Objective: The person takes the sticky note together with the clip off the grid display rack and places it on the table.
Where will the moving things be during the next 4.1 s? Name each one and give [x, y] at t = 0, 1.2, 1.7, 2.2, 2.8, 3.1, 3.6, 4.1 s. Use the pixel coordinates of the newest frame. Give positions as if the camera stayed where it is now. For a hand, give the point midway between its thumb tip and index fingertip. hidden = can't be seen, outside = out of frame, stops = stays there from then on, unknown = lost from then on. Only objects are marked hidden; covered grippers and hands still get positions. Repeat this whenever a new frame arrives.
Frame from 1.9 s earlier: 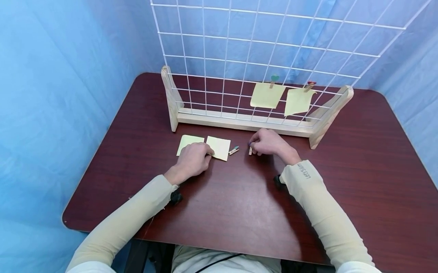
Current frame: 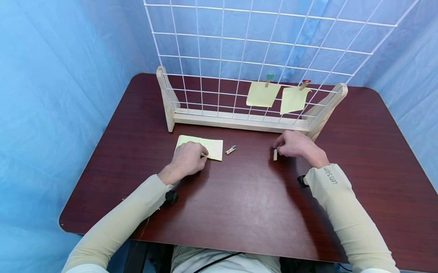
left hand: [211, 155] [232, 148] [231, 150] [241, 137] [248, 120] [249, 113] [254, 105] [252, 102]
right hand: [280, 148] [272, 73] [271, 75] stops

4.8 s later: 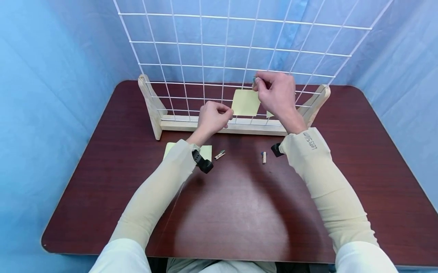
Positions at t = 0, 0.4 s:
yellow sticky note: [246, 103] [231, 112]
left hand: [235, 112] [221, 124]

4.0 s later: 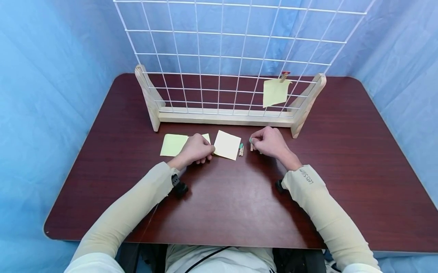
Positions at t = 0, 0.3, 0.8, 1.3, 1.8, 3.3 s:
left hand: [215, 153] [216, 152] [216, 151] [217, 144] [235, 129] [274, 98]
right hand: [255, 141] [255, 144] [254, 144] [259, 130] [282, 99] [290, 75]

